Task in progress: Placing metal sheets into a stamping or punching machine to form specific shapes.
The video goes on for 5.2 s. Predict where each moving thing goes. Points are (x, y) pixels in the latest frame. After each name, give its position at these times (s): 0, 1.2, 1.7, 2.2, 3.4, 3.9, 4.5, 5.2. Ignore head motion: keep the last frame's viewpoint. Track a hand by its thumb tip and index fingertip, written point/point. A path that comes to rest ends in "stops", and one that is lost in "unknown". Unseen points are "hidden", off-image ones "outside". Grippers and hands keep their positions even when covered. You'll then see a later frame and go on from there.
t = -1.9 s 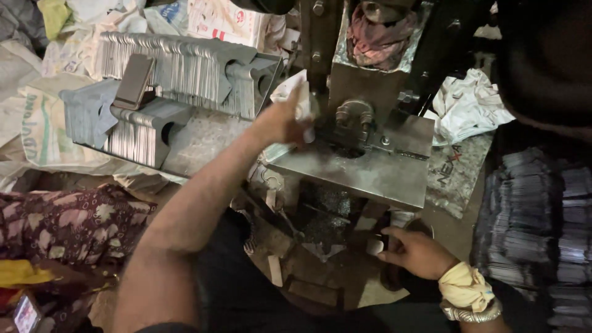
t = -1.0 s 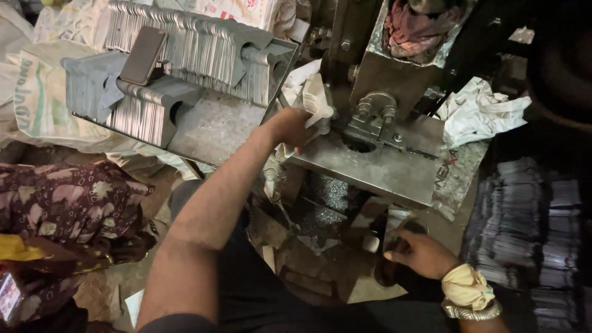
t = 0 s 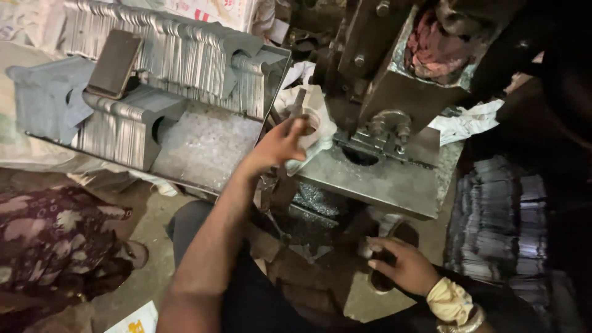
stack of curved metal blanks: (316, 128) (322, 139) (320, 136) (320, 136) (321, 137) (324, 134) (316, 136) (316, 136)
curved flat metal plate: hidden hidden hidden hidden hidden hidden (316, 130) (371, 176)
left hand: (308, 132)/(308, 127) (308, 147)/(313, 133) (310, 142)/(319, 131) (309, 145)/(314, 129) (306, 147)/(315, 138) (316, 151)/(317, 131) (307, 151)/(313, 137) (344, 194)/(352, 185)
right hand: (372, 264)/(370, 239) (326, 161)/(352, 132) (322, 172)/(343, 146) (322, 171)/(343, 148) (317, 172)/(340, 148) (343, 180)/(357, 158) (402, 196)/(407, 176) (411, 197)/(410, 175)

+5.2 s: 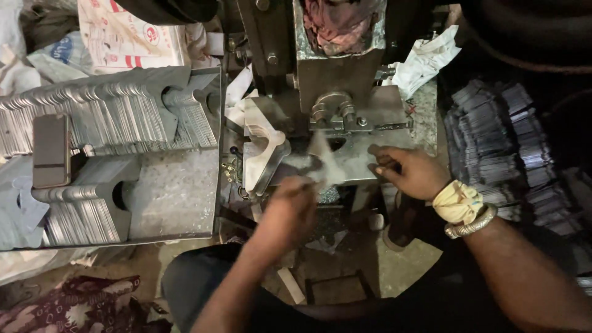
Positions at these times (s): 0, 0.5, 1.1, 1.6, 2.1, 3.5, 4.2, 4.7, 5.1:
curved flat metal plate: (328, 167) (336, 160) (329, 161) (322, 202) (336, 172) (387, 131) stops
curved flat metal plate: hidden hidden hidden hidden (265, 142) (334, 165) (329, 181) (335, 171) (337, 170)
left hand: (308, 195)/(314, 183) (331, 189)/(334, 170) (327, 195)/(329, 176) (322, 203)/(322, 179) (259, 174)/(256, 151) (329, 196)/(329, 174) (324, 208)/(320, 175) (262, 171)/(255, 151) (264, 177)/(266, 155)
right hand: (378, 171)/(371, 149) (364, 166)/(363, 150) (343, 183)/(324, 168) (343, 198)/(333, 187) (334, 155)/(329, 162) (384, 121)/(389, 116) (333, 197)/(321, 181) (335, 155)/(329, 162) (335, 153)/(327, 161)

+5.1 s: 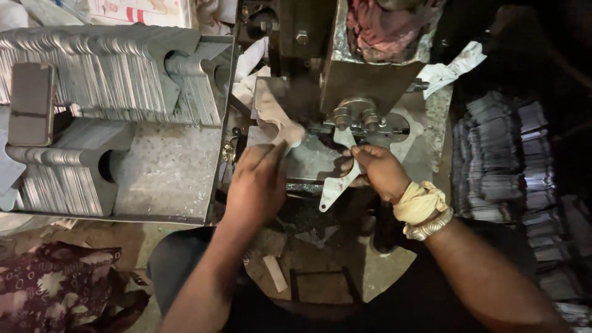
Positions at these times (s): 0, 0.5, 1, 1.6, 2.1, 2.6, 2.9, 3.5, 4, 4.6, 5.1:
curved flat metal plate: (353, 167) (410, 173) (414, 129) (418, 132) (418, 132) (418, 132) (418, 132) (418, 132) (418, 132) hidden hidden
curved flat metal plate: (288, 132) (358, 163) (360, 159) (358, 163) (358, 169) (353, 166) (357, 168) (356, 170) (409, 180) (416, 133) (416, 128)
curved flat metal plate: hidden hidden hidden hidden (287, 130) (307, 139) (331, 165) (332, 164) (359, 164) stops
left hand: (279, 169)/(284, 145) (345, 192)/(350, 172) (344, 198)/(352, 171) (347, 198)/(350, 182) (276, 157)/(269, 138) (292, 174)/(295, 151) (314, 194)/(318, 175) (316, 193)/(320, 176) (340, 198)/(347, 176) (348, 197)/(352, 175) (345, 201)/(347, 184)
right hand: (355, 149)/(345, 157) (413, 168)/(407, 163) (418, 120)/(422, 115) (354, 189)/(347, 166) (360, 153)/(351, 161) (355, 149)/(346, 158) (357, 149)/(349, 156) (358, 150)/(349, 157) (413, 170)/(408, 167) (417, 124)/(422, 120) (357, 192)/(344, 168)

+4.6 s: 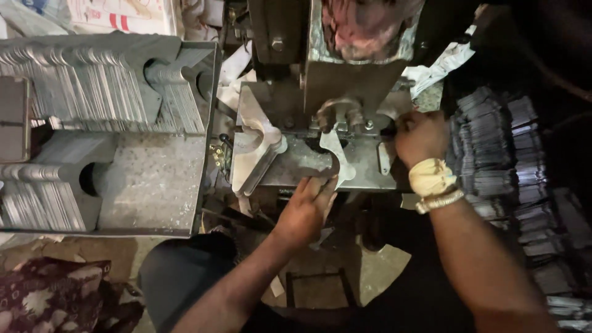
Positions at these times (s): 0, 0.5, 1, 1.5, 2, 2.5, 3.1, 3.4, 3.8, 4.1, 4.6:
curved flat metal plate: (342, 166) (326, 187) (317, 177) (316, 189) (314, 170) (321, 169) (346, 177) (409, 167) (404, 128) (385, 131) (385, 131)
curved flat metal plate: hidden hidden (262, 135) (270, 135) (267, 137) (295, 161) (329, 166) (345, 162) (341, 166) (341, 164) (332, 195)
left hand: (334, 200)/(336, 178) (331, 205)/(332, 188) (256, 164)/(249, 144) (259, 172)/(256, 148) (257, 168)/(256, 149) (279, 189)/(282, 167) (317, 209)/(321, 191) (335, 198)/(337, 174) (332, 199)/(333, 174) (333, 199)/(333, 175) (323, 205)/(325, 180)
right hand: (401, 123)/(405, 119) (342, 195)/(328, 172) (331, 160)/(325, 168) (329, 190)/(323, 198) (344, 156)/(336, 163) (345, 151)/(336, 159) (349, 162)/(346, 165) (414, 161)/(413, 156) (404, 122)/(410, 113) (399, 143)/(404, 127) (346, 193)/(337, 176)

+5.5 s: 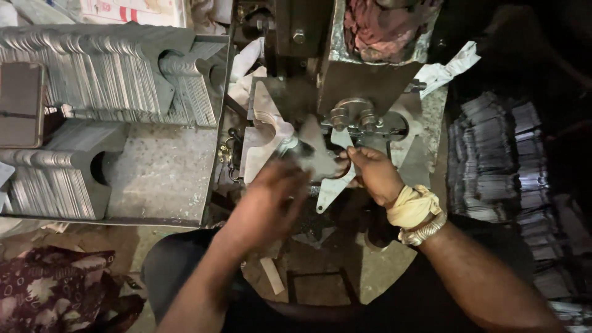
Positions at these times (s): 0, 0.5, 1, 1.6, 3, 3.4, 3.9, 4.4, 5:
curved flat metal plate: (350, 168) (419, 157) (409, 129) (411, 128) (411, 128) hidden hidden hidden hidden
curved flat metal plate: (320, 159) (357, 161) (354, 161) (347, 173) (378, 175) (410, 132) (410, 125) stops
curved flat metal plate: hidden hidden hidden hidden (351, 165) (358, 161) (351, 165) (328, 196) (345, 165)
left hand: (304, 194)/(312, 171) (342, 193)/(347, 172) (341, 195)/(345, 172) (343, 206)/(343, 188) (333, 193)/(339, 173) (341, 193)/(345, 172) (342, 194)/(344, 174) (309, 189)/(305, 162) (271, 164)/(270, 140)
right hand: (350, 150)/(342, 158) (424, 153)/(421, 149) (413, 120)/(419, 114) (348, 192)/(340, 170) (385, 164)/(379, 162) (414, 119)/(417, 116) (371, 168)/(363, 152) (352, 200)/(349, 188) (351, 149)/(343, 157)

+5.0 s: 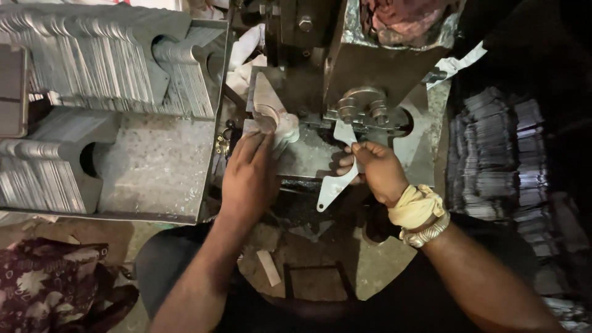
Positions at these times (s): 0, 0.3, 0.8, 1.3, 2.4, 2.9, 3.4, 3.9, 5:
curved flat metal plate: (352, 165) (362, 167) (441, 158) (423, 131) (447, 126) (447, 126) (447, 126) hidden hidden
curved flat metal plate: (283, 123) (338, 163) (357, 158) (353, 160) (351, 166) (357, 166) (418, 156) (416, 125) (418, 127)
curved flat metal plate: hidden hidden hidden hidden (281, 127) (325, 156) (359, 153) (356, 158) (351, 165)
left hand: (272, 160)/(272, 134) (317, 196)/(322, 174) (348, 191)/(351, 169) (346, 193)/(349, 169) (268, 159)/(265, 135) (303, 187)/(309, 162) (346, 189)/(349, 166) (346, 192)/(350, 168) (271, 156)/(266, 131)
right hand: (355, 146)/(347, 153) (363, 146)/(352, 154) (436, 149)/(435, 144) (425, 119)/(431, 112) (354, 145)/(345, 153) (358, 145)/(346, 154) (423, 150)/(421, 146) (423, 118)/(432, 107) (355, 145)/(345, 152)

